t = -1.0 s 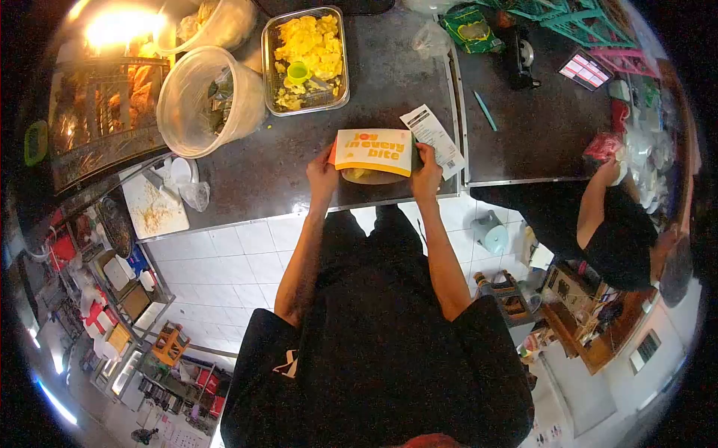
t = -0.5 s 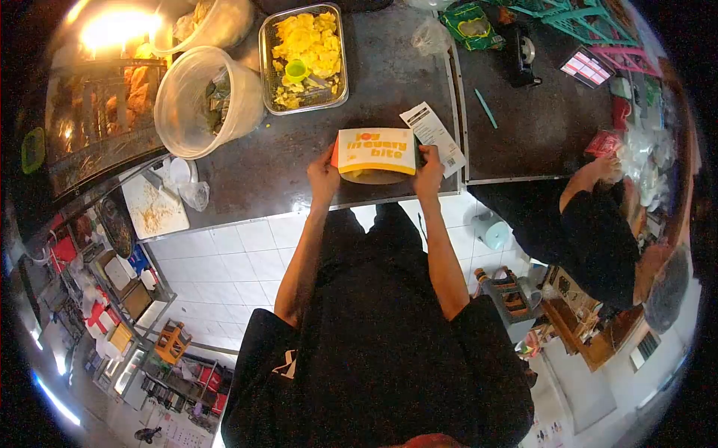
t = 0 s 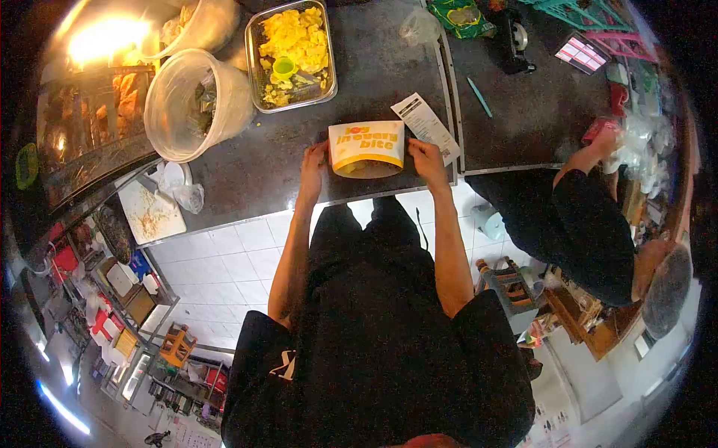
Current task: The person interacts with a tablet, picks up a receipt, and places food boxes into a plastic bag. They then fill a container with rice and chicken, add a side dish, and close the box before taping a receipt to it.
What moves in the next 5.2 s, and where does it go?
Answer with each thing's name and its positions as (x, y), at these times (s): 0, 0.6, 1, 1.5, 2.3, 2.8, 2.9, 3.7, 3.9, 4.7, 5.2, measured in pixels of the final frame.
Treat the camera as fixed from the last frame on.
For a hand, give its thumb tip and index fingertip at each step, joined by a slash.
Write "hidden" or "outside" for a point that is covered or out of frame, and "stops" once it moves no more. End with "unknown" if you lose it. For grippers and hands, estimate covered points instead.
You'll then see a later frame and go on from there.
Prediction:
white and yellow printed food box: (367, 149) (364, 147) (367, 148) (370, 147) (371, 145) (370, 144) (369, 144) (371, 144) (369, 141) (374, 129) (375, 123)
left hand: (323, 149)/(327, 141) (340, 144)/(324, 129) (345, 173)/(345, 127) (344, 178)/(354, 145) (363, 179)/(366, 156) (360, 179)/(366, 156) (360, 180)/(365, 156) (361, 174)/(367, 156) (362, 171)/(367, 155) (372, 158)/(374, 141) (376, 151)/(376, 134)
right hand: (406, 150)/(408, 138) (388, 142)/(401, 121) (393, 172)/(373, 137) (398, 171)/(383, 156) (394, 176)/(397, 159) (389, 176)/(394, 167) (386, 178)/(392, 169) (407, 172)/(411, 154) (404, 171)/(394, 152) (531, 55)/(528, 58) (529, 86)/(531, 90)

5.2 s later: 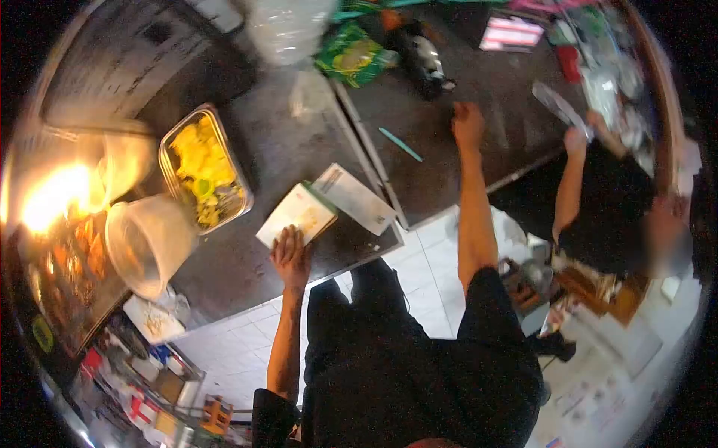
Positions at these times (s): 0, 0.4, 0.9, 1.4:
white and yellow printed food box: (296, 217) (292, 215) (291, 214) (311, 231)
white paper receipt: (356, 198) (356, 198) (356, 198) (391, 179)
left hand: (306, 244)/(300, 230) (305, 243)/(296, 228) (303, 245)/(286, 226) (318, 262)/(280, 231)
right hand: (455, 104)/(460, 107) (311, 233)/(319, 227) (331, 233)/(337, 221) (417, 183)/(422, 175)

